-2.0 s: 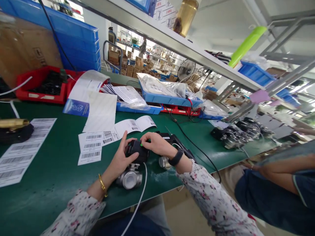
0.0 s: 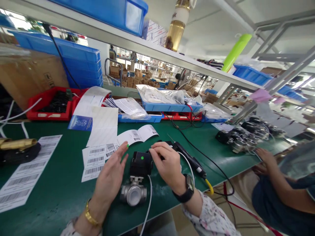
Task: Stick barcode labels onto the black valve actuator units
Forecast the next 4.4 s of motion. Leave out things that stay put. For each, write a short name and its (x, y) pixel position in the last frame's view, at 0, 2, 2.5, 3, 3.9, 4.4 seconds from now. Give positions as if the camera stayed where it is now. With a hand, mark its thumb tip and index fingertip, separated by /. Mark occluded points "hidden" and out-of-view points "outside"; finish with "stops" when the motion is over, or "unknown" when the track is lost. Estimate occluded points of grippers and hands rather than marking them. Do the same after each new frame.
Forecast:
black valve actuator with steel valve and white cable: hidden (167, 148) (170, 156) (162, 166) (170, 172) (170, 172)
right hand: (151, 149)/(150, 155) (174, 169)/(178, 146) (165, 175)/(189, 156) (163, 184)/(184, 169) (179, 155)/(180, 158) (176, 154)/(176, 156)

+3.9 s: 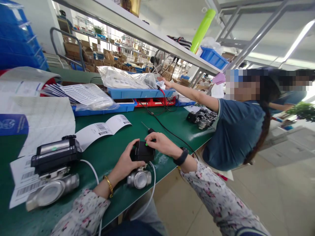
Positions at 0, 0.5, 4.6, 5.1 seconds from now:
right hand: (149, 143)/(149, 146) (146, 143)/(146, 145) (160, 156)/(156, 164) (154, 159)/(156, 160)

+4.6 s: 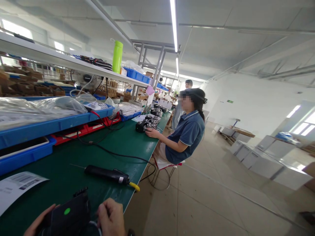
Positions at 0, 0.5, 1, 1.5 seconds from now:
black valve actuator with steel valve and white cable: hidden hidden (66, 234) outside
small round green sticker: hidden hidden (67, 211) (74, 207)
right hand: (100, 205)/(99, 220) (95, 212)/(99, 212) (95, 211)/(101, 221) (83, 233)/(103, 193)

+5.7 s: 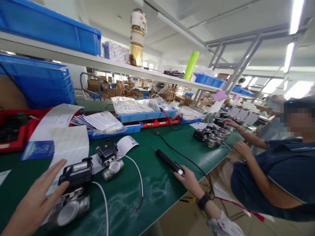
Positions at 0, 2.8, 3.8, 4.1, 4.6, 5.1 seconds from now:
black valve actuator with steel valve and white cable: (75, 188) (75, 188) (90, 192) (106, 192) (142, 175) (163, 160)
black valve actuator with steel valve and white cable: (110, 159) (109, 158) (116, 163) (129, 166) (159, 159) (174, 150)
black electric screwdriver: (170, 163) (88, 118) (88, 118) (88, 118) hidden hidden
small round green sticker: hidden hidden (92, 172) (108, 172) (143, 161) (164, 152)
small round green sticker: (106, 146) (106, 149) (115, 152) hidden hidden hidden
left hand: (66, 179)/(68, 162) (56, 203)/(57, 180) (96, 186)/(89, 166) (111, 186)/(104, 165) (147, 170)/(138, 154) (168, 158)/(159, 147)
right hand: (176, 172)/(177, 170) (109, 177)/(113, 159) (109, 185)/(126, 155) (123, 188)/(139, 159) (153, 179)/(166, 153) (173, 166)/(180, 145)

